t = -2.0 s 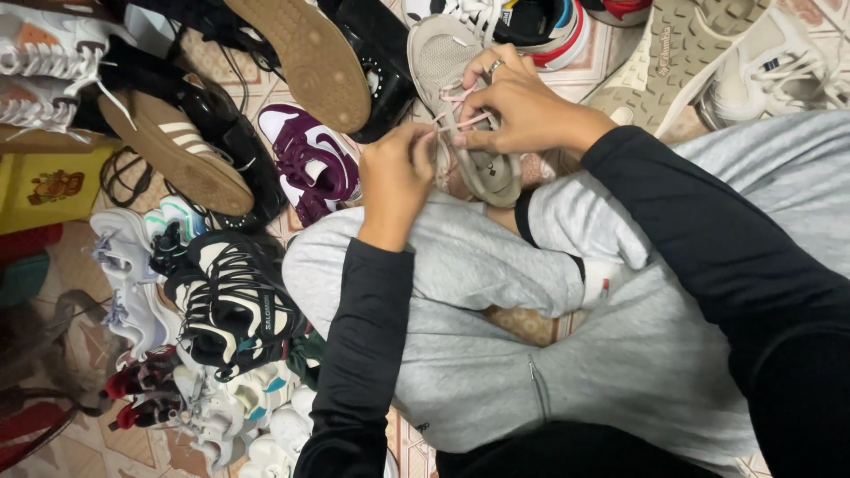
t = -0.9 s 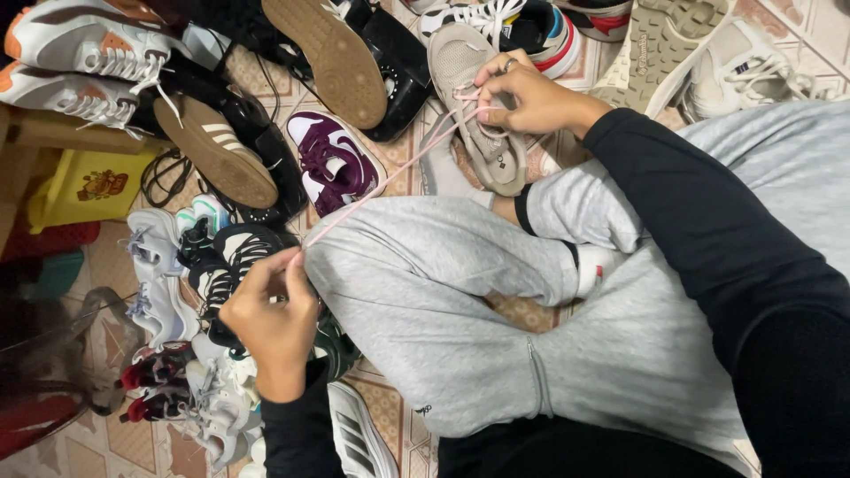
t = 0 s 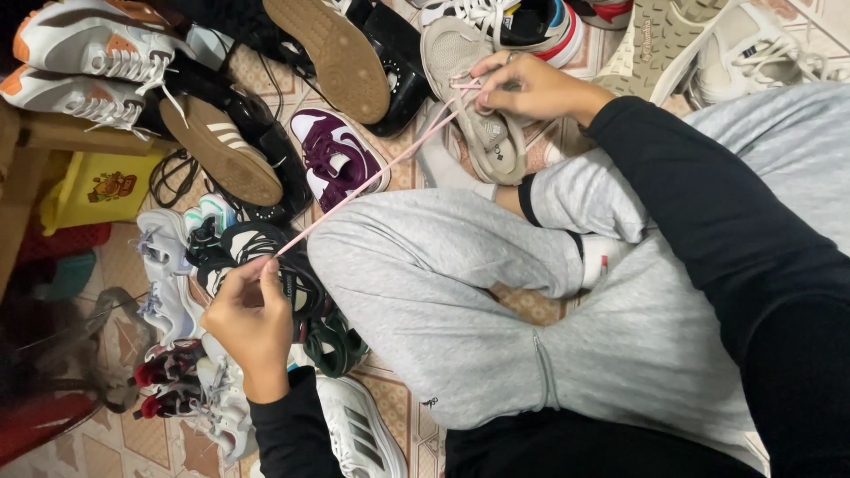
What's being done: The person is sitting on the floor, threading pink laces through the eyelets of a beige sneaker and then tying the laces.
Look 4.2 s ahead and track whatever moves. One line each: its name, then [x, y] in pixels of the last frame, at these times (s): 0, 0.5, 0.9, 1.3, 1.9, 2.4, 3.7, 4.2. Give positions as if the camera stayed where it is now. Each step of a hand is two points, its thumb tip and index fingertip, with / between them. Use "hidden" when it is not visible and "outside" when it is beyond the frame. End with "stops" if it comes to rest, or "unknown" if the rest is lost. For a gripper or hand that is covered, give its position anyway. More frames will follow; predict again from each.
beige sneaker: [473, 100] [473, 97] [473, 96] [474, 93] [477, 93] [476, 94] [480, 88] [472, 81]
pink shoelace: [449, 116] [447, 114] [444, 115] [443, 114] [443, 112] [441, 114] [453, 100] [457, 85]
left hand: [267, 264]/[267, 262] [268, 265]/[266, 263] [260, 274]/[257, 272] [238, 288]/[236, 288] [224, 288]/[222, 289] [221, 292]/[218, 292] [268, 309]/[262, 302] [429, 90]/[422, 81]
right hand: [485, 106]/[480, 106] [488, 95]/[482, 87] [483, 95]/[485, 89] [475, 108]/[489, 99] [485, 105]/[482, 99] [484, 86]/[483, 83] [497, 106]/[510, 68] [504, 122]/[503, 104]

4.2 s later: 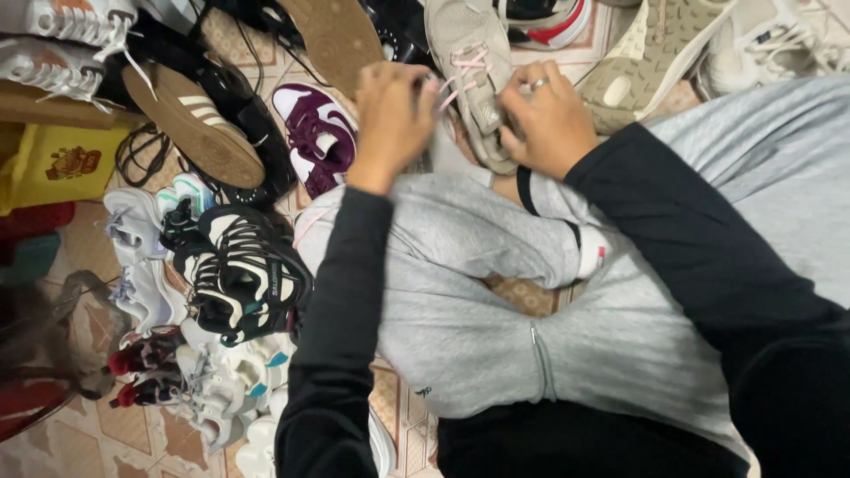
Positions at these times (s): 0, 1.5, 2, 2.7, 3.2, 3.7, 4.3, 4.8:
beige sneaker: [475, 80] [487, 82] [491, 89] [496, 92] [488, 91] [481, 84] stops
pink shoelace: [460, 82] [473, 102] [464, 128] [454, 138] [477, 119] [464, 89] [461, 89] [464, 80]
left hand: [431, 89]/[424, 79] [269, 271]/[312, 301] [179, 351]/[210, 308] [172, 254]/[109, 213] [330, 165]/[327, 139] [460, 107]/[457, 107] [452, 119]/[446, 119] [458, 95]/[452, 101]
right hand: [508, 123]/[507, 105] [505, 122]/[500, 115] [505, 130]/[503, 121] [507, 131]/[506, 124] [505, 129]/[504, 121] [504, 128]/[491, 108] stops

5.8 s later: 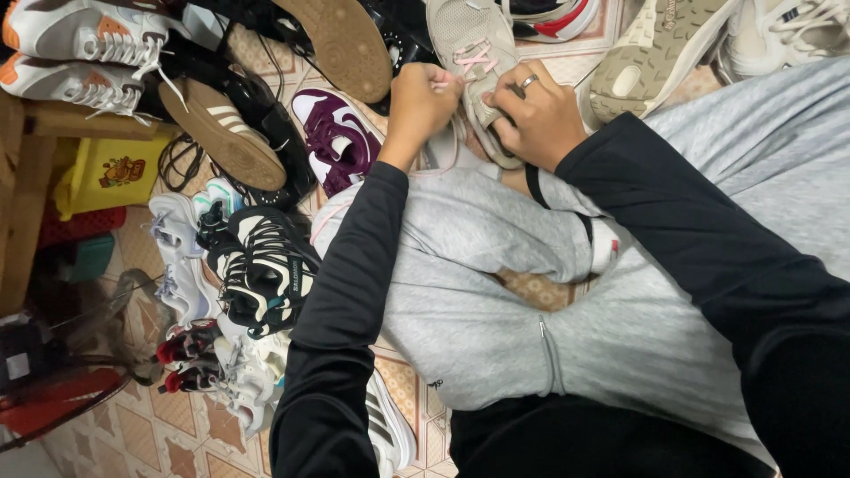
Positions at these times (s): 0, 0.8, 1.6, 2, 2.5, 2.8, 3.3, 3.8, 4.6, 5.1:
beige sneaker: [478, 74] [477, 74] [479, 77] [483, 75] [487, 72] [491, 72] [491, 76] [496, 80] stops
pink shoelace: [470, 64] [472, 65] [473, 66] [488, 69] [494, 85] [401, 117] [404, 114] [405, 103] [515, 70] [491, 77]
left hand: [457, 82]/[451, 90] [462, 82]/[465, 93] [478, 82]/[469, 82] [478, 73]/[478, 68] [481, 71]/[482, 65] [484, 76]/[484, 72] [488, 100]/[479, 72] [484, 82]/[482, 76] [507, 64]/[502, 68] [470, 96]/[459, 82]
right hand: [500, 110]/[494, 101] [501, 112]/[496, 104] [501, 110]/[494, 104] [502, 111]/[497, 103] [505, 107]/[506, 104] [505, 108]/[506, 105] [506, 109]/[508, 110] [506, 110]/[507, 109] [506, 89]/[510, 72] [551, 25]/[555, 39]

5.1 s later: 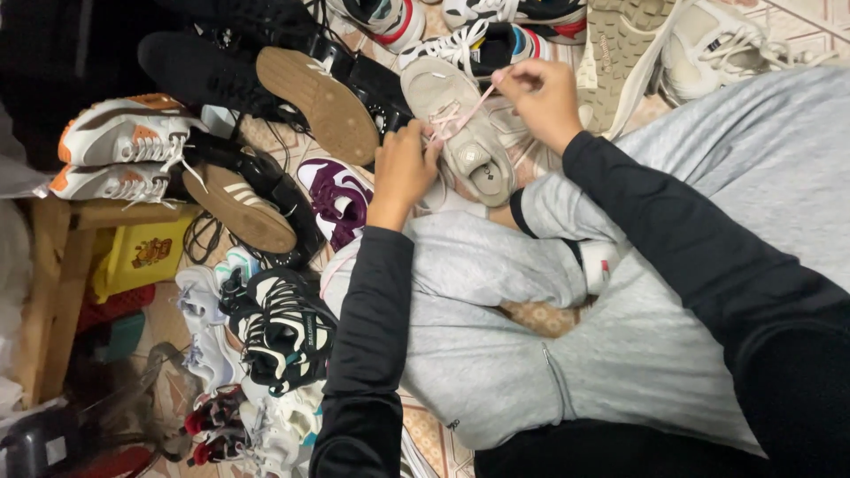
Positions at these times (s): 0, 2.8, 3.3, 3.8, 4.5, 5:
beige sneaker: [458, 130] [422, 136] stops
pink shoelace: [454, 125] [427, 131] [422, 129] [448, 132] [423, 130] [424, 132]
left hand: [438, 143]/[427, 132] [391, 138]/[391, 130] [398, 137]/[395, 130] [399, 158]/[400, 142] [405, 140]/[403, 135] [399, 147]/[398, 148]

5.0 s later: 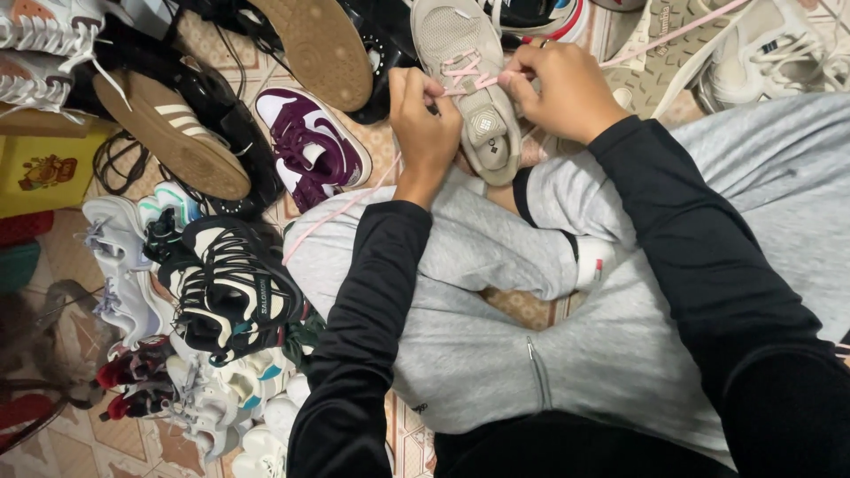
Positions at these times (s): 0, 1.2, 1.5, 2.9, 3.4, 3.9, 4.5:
beige sneaker: [467, 86] [474, 86] [486, 90] [492, 95] [495, 101] [490, 94] [483, 93]
pink shoelace: [466, 80] [482, 74] [543, 85] [519, 116] [533, 129] [499, 89] [494, 76]
left hand: [435, 94]/[436, 96] [468, 97]/[468, 60] [517, 93]/[523, 92] [437, 149]/[455, 150] [530, 104]/[530, 117] [514, 102]/[512, 112] [510, 103]/[501, 101]
right hand: [508, 78]/[519, 76] [572, 36]/[587, 44] [598, 81]/[620, 81] [505, 103]/[515, 87] [513, 111]/[524, 108] [524, 116]/[520, 87] [529, 97]/[519, 84]

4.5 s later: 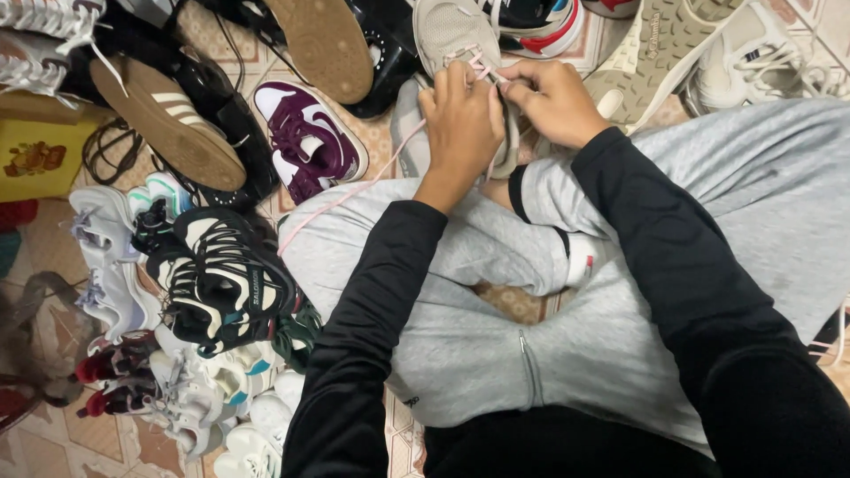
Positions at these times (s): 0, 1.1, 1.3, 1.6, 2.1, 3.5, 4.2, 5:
pink shoelace: [478, 66] [478, 70] [478, 70] [486, 74] [483, 78] [490, 78] [479, 80] [477, 84]
left hand: [494, 93]/[485, 92] [488, 96]/[483, 92] [488, 103]/[483, 93] [481, 100]/[475, 104] [480, 97]/[473, 100] [490, 100]/[484, 103] [464, 96]/[463, 94] [470, 120]/[473, 113]
right hand: [512, 89]/[502, 77] [508, 83]/[503, 80] [505, 81]/[505, 82] [539, 56]/[536, 60] [524, 52]/[515, 34] outside outside [562, 36]/[563, 16]

